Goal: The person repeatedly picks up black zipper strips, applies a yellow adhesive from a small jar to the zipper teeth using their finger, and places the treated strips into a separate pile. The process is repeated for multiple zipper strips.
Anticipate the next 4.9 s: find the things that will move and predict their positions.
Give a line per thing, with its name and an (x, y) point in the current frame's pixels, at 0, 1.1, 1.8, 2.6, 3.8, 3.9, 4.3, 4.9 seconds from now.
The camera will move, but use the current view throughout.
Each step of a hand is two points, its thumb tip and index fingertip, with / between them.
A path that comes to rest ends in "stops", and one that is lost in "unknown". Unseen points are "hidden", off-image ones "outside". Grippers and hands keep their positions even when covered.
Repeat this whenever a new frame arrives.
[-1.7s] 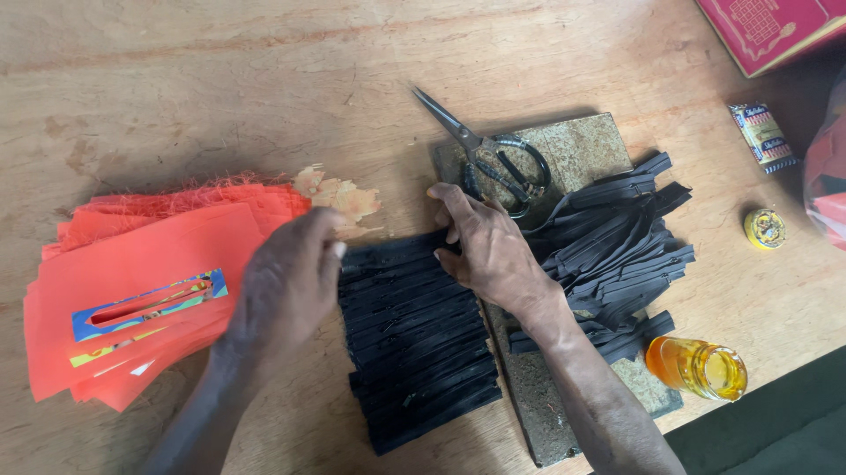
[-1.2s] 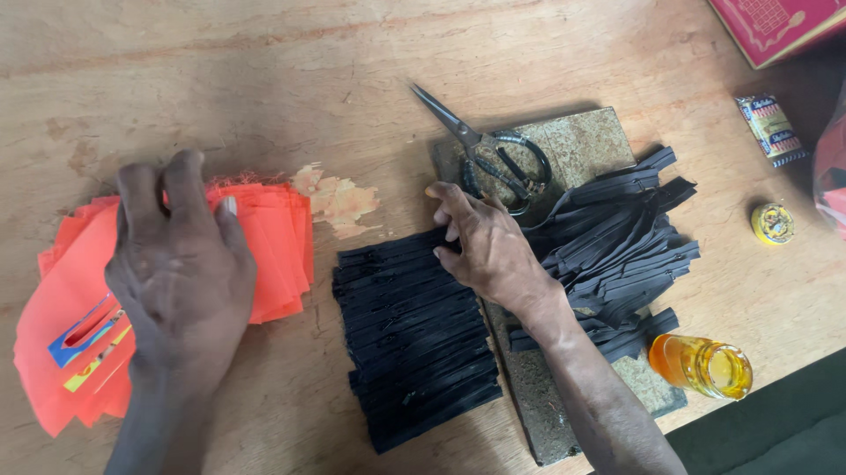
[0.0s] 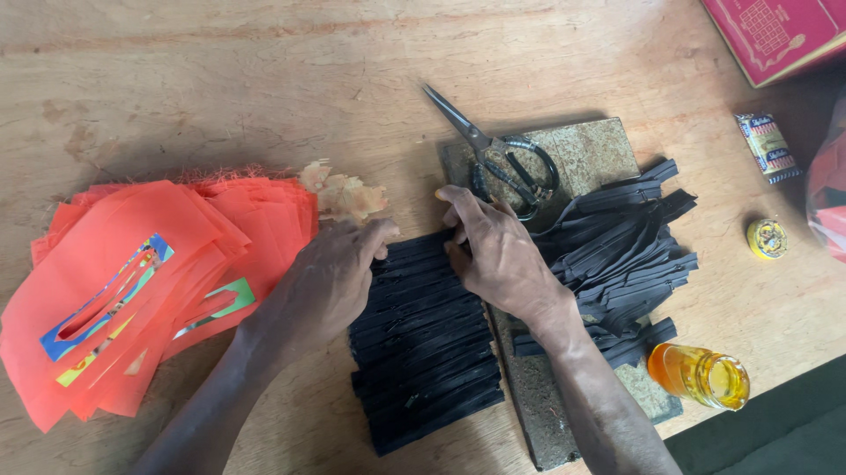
left hand: (366, 261)/(388, 229) (433, 273)/(440, 246) (600, 379)/(638, 346) (580, 402)/(601, 370) (563, 405)/(566, 358) (575, 402)/(583, 352) (574, 386)/(605, 337) (591, 357)/(606, 332)
right hand: (456, 249)/(442, 188) (527, 267)/(528, 213) (701, 384)/(750, 326) (667, 382)/(709, 309) (643, 317)/(656, 277) (672, 324)/(666, 281) (674, 327)/(692, 277) (768, 362)/(784, 325)

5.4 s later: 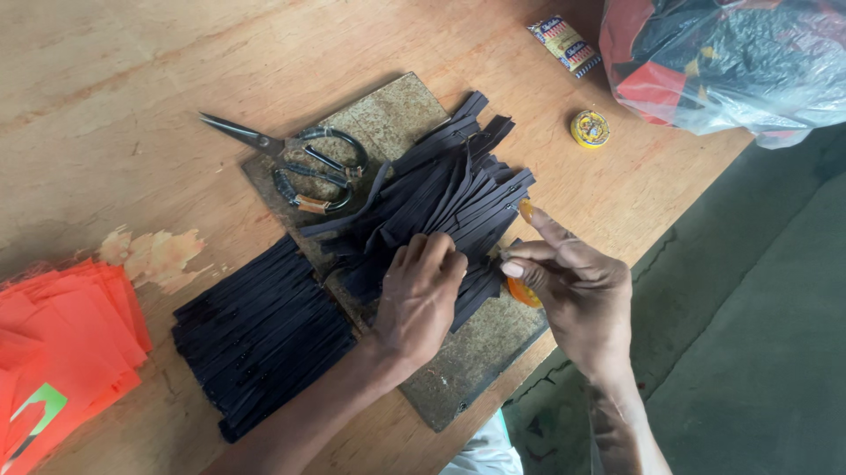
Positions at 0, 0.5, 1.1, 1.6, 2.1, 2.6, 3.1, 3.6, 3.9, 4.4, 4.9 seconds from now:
black zipper strip: (443, 268) (450, 241) (449, 247) (477, 275) (478, 288) (449, 335) (535, 323) (537, 326) (538, 325) (538, 332) (514, 347)
left hand: (459, 270)/(457, 261) (428, 243)/(435, 239) (407, 243)/(410, 242) (471, 285)/(459, 265) (466, 321)/(465, 323) (476, 333)/(495, 318) (544, 339)/(549, 319) (540, 338)/(550, 318) (541, 336)/(552, 315) (535, 359)/(539, 311) (498, 377)/(478, 349)
right hand: (517, 265)/(524, 224) (537, 238)/(539, 204) (517, 243)/(553, 169) (499, 262)/(540, 184) (508, 280)/(523, 213) (560, 286)/(573, 236) (603, 328)/(641, 279) (588, 338)/(623, 291) (586, 342)/(619, 293) (579, 334)/(614, 284) (545, 339)/(605, 283)

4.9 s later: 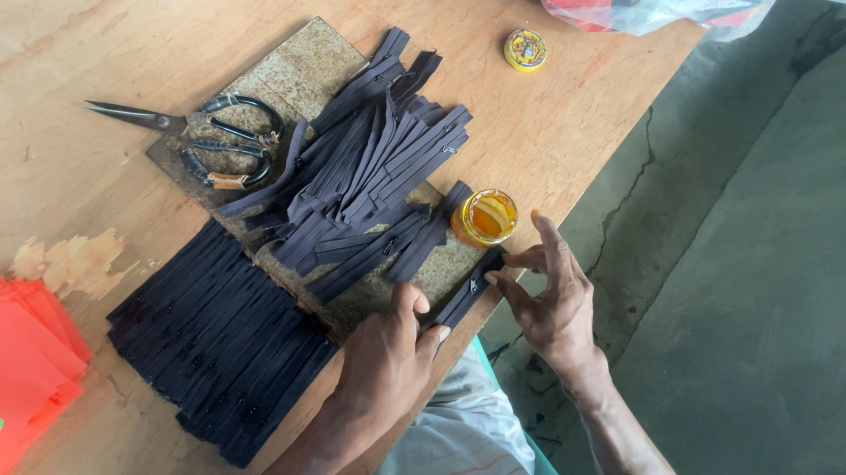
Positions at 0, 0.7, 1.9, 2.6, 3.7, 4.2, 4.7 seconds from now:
left hand: (446, 328)/(420, 304) (442, 335)/(418, 307) (443, 284)/(446, 265) (427, 282)/(430, 263) (457, 309)/(471, 276) (456, 313)/(475, 275) (450, 304)/(472, 273)
right hand: (491, 282)/(540, 214) (489, 281)/(540, 217) (471, 264)/(502, 161) (464, 250)/(427, 214) (507, 354)/(521, 256) (496, 361)/(511, 260) (488, 366)/(509, 265)

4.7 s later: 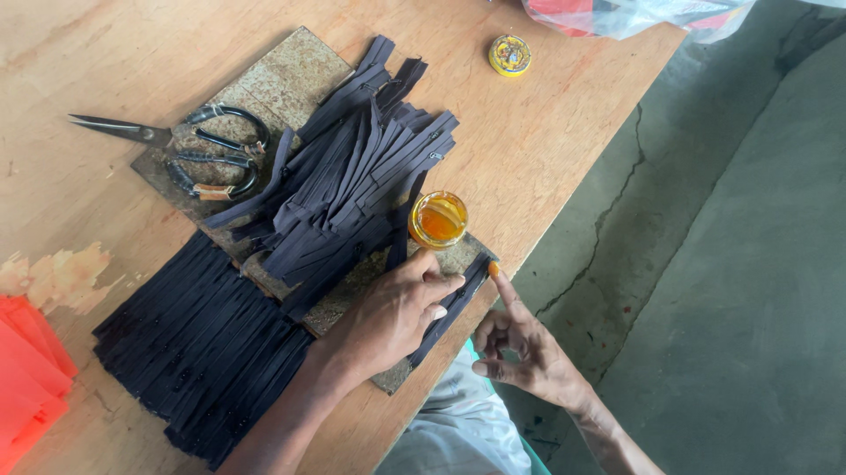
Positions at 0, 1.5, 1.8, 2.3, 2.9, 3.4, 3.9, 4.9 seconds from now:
black zipper strip: (453, 306) (448, 311) (448, 310) (448, 309) (450, 308) (449, 308) (451, 310) (459, 289)
left hand: (438, 311)/(459, 279) (445, 293)/(446, 291) (445, 293)/(444, 291) (445, 287)/(444, 286) (450, 286)/(445, 283) (451, 283)/(446, 284) (450, 284)/(441, 287) (433, 308)/(438, 294)
right hand: (478, 372)/(497, 270) (452, 396)/(442, 354) (451, 412)/(433, 355) (463, 371)/(481, 310) (485, 358)/(458, 309) (515, 347)/(477, 291) (494, 367)/(463, 321) (479, 353)/(515, 263)

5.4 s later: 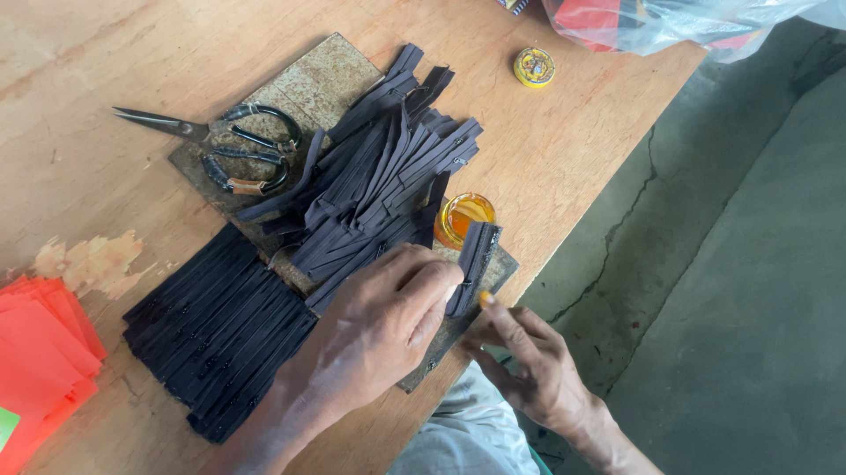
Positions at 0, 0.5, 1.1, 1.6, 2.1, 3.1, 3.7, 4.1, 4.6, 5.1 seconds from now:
black zipper strip: (471, 268) (469, 269) (487, 261) (485, 253) (483, 255) (485, 274) (511, 316) (482, 298) (470, 309) (472, 307)
left hand: (444, 296)/(451, 274) (445, 293)/(451, 272) (468, 288)/(470, 268) (468, 290)/(472, 262) (459, 301)/(474, 269) (427, 305)/(431, 295) (489, 308)/(503, 274) (448, 327)/(436, 284) (442, 348)/(419, 306) (444, 351)/(425, 310)
right hand: (478, 357)/(494, 297) (482, 343)/(489, 287) (533, 328)/(541, 279) (528, 331)/(549, 270) (525, 330)/(539, 262) (537, 282)/(555, 232) (561, 294)/(587, 211) (541, 265)/(571, 208) (509, 279)/(545, 227) (512, 277)/(548, 225)

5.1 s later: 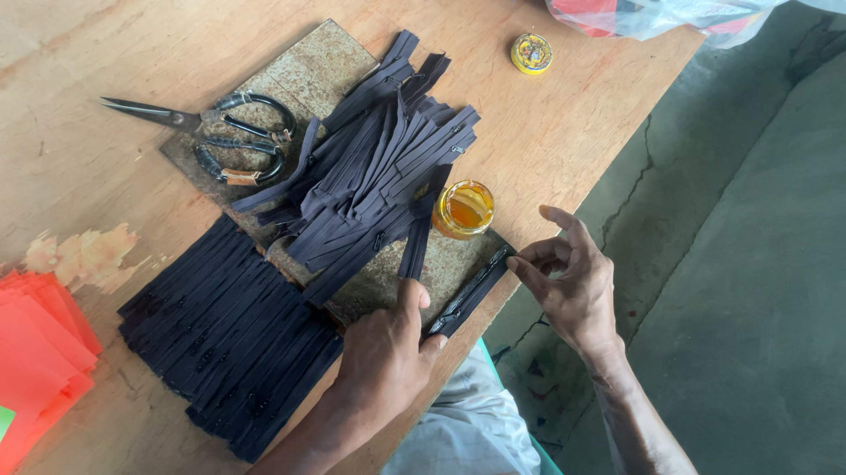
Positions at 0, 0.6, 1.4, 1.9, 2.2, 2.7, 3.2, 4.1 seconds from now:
black zipper strip: (469, 294) (471, 284) (476, 280) (479, 282) (476, 288) (483, 278) (484, 269) (472, 290)
left hand: (441, 339)/(422, 299) (426, 339)/(470, 299) (431, 342)/(472, 298) (436, 341)/(473, 292) (446, 366)/(461, 315) (461, 308)/(465, 283) (462, 301)/(464, 290) (459, 264)/(461, 261)
right hand: (509, 264)/(544, 211) (510, 258)/(544, 212) (512, 257)/(545, 208) (549, 240)/(599, 197) (491, 289)/(543, 213) (523, 286)/(520, 228) (501, 317)/(505, 236) (508, 274)/(510, 233)

